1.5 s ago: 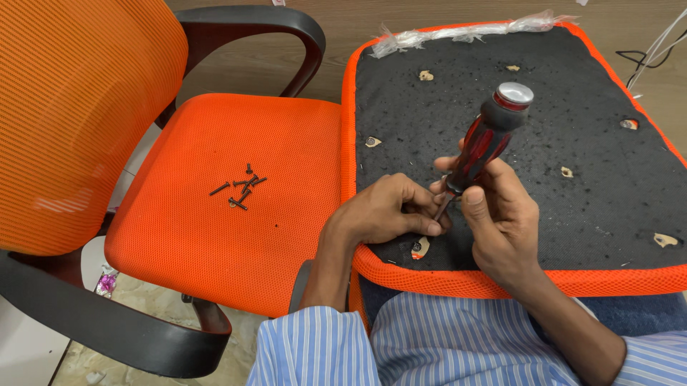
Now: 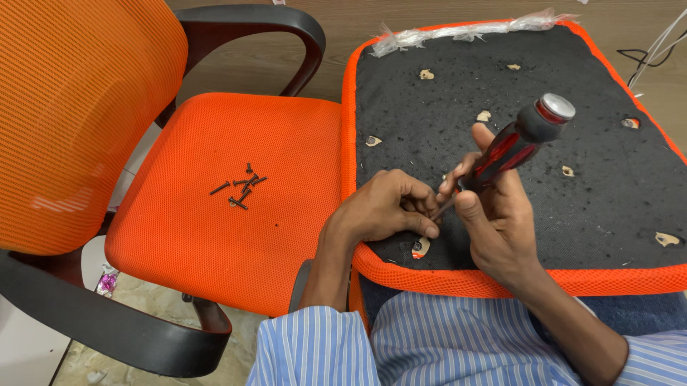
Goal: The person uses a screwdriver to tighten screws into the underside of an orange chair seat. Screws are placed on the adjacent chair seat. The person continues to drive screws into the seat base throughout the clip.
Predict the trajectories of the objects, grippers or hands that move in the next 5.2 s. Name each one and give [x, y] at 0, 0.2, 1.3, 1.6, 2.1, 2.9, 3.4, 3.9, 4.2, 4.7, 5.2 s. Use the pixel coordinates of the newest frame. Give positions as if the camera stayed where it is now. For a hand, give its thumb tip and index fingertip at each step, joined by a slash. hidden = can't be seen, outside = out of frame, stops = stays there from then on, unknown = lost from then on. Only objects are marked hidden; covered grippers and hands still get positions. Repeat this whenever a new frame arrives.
red and black screwdriver: [502, 157] [478, 167] [479, 155] [470, 150] [464, 156] [463, 154] [454, 160] [461, 164] [483, 168] [476, 156] [478, 157]
left hand: [439, 234]/[431, 224] [440, 235]/[436, 224] [442, 233]/[438, 225] [441, 233]/[445, 221] [440, 241]/[434, 227] [441, 232]/[444, 224] [442, 232]/[448, 225] [438, 230]/[451, 222] [441, 233]/[439, 227] [440, 233]/[436, 225] [442, 239]/[431, 228]
right hand: [458, 198]/[479, 131] [448, 205]/[476, 165] [445, 204]/[457, 159] [458, 195]/[456, 157] [455, 198]/[453, 161] [455, 199]/[444, 165] [454, 199]/[452, 164] [454, 202]/[452, 167] [442, 209]/[454, 163] [452, 210]/[458, 165] [460, 199]/[451, 160]

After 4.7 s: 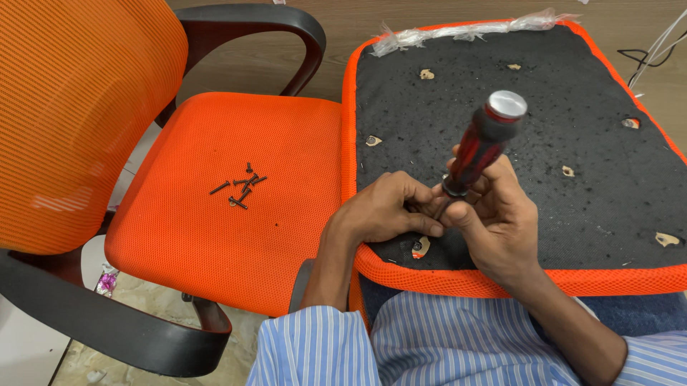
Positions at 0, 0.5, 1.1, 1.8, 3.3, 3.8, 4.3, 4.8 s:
red and black screwdriver: [476, 155] [478, 157] [460, 171] [475, 153] [481, 149] [469, 146] [470, 146] [497, 160]
right hand: [452, 210]/[458, 165] [460, 199]/[451, 160] [441, 214]/[441, 180] [460, 197]/[458, 155] [454, 201]/[455, 158] [456, 189]/[449, 158] [462, 190]/[452, 154] [452, 202]/[450, 160]

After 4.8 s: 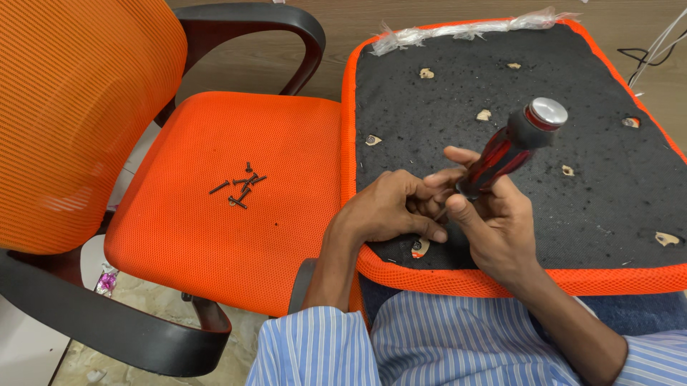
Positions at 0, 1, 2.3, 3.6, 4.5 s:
red and black screwdriver: [498, 160] [462, 161] [482, 149] [483, 151] [471, 154]
left hand: [444, 240]/[431, 226] [439, 239]/[418, 228] [445, 230]/[453, 222] [442, 234]/[428, 228] [439, 237]/[439, 225]
right hand: [453, 202]/[451, 160] [454, 203]/[452, 171] [467, 188]/[463, 152] [449, 203]/[455, 152] [461, 195]/[461, 160]

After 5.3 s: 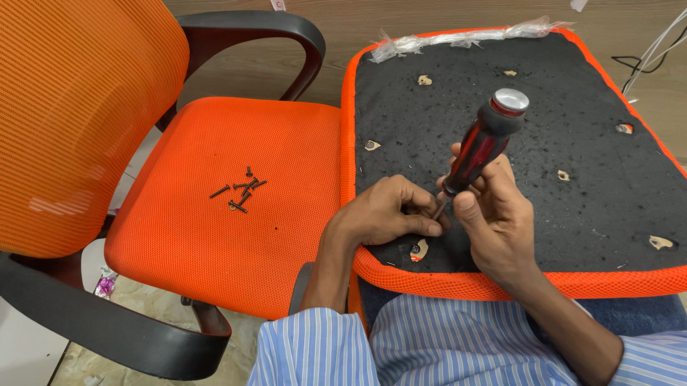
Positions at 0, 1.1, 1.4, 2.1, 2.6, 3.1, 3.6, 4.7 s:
red and black screwdriver: [477, 153] [469, 154] [476, 157] [465, 164] [467, 169] [465, 174] [464, 180] [470, 185]
left hand: [439, 234]/[440, 228] [440, 240]/[427, 229] [441, 237]/[435, 227] [434, 247]/[422, 230] [433, 252]/[427, 235] [423, 258]/[427, 239] [421, 261]/[419, 245] [423, 254]/[417, 250]
right hand: [457, 198]/[455, 154] [456, 195]/[461, 155] [445, 210]/[460, 165] [451, 208]/[460, 160] [447, 210]/[455, 168] [445, 215]/[450, 176] [442, 222]/[446, 186] [434, 222]/[457, 184]

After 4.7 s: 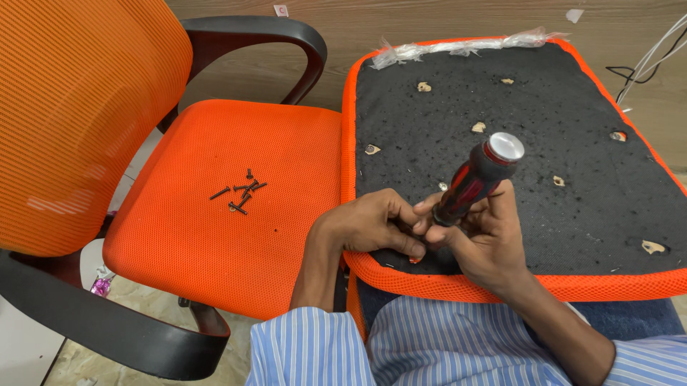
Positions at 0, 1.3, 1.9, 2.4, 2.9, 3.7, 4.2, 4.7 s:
red and black screwdriver: [470, 188] [453, 179] [479, 193] [463, 177] [451, 172] [473, 180] [462, 171] [459, 174]
left hand: [423, 255]/[417, 252] [425, 257]/[425, 240] [428, 259]/[424, 244] [427, 249]/[423, 245] [430, 247]/[442, 237] stops
right hand: [435, 223]/[458, 186] [434, 228]/[435, 194] [430, 242]/[433, 188] [445, 223]/[441, 176] [451, 209]/[449, 176] [444, 232]/[440, 175] [451, 215]/[436, 177] [449, 219]/[465, 187]

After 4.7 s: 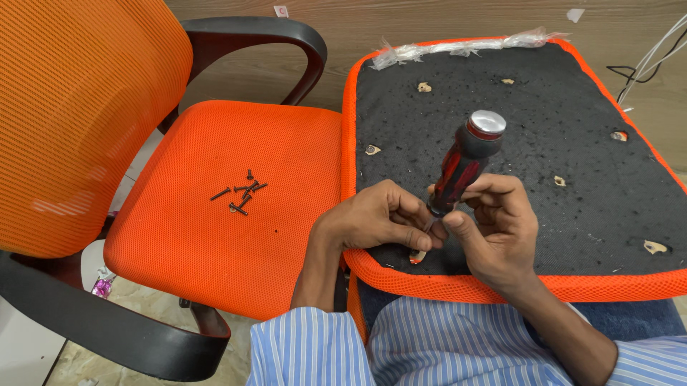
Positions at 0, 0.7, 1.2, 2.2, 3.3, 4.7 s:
red and black screwdriver: [459, 174] [468, 175] [469, 182] [475, 172] [469, 172] [440, 178]
left hand: [429, 246]/[439, 236] [430, 247]/[444, 237] [431, 247]/[431, 240] [429, 244]/[439, 241] [432, 250]/[422, 235] [424, 253]/[428, 235]
right hand: [450, 219]/[466, 187] [454, 217]/[455, 183] [441, 228]/[453, 188] [458, 217]/[443, 177] [453, 219]/[448, 183] [439, 252]/[443, 195]

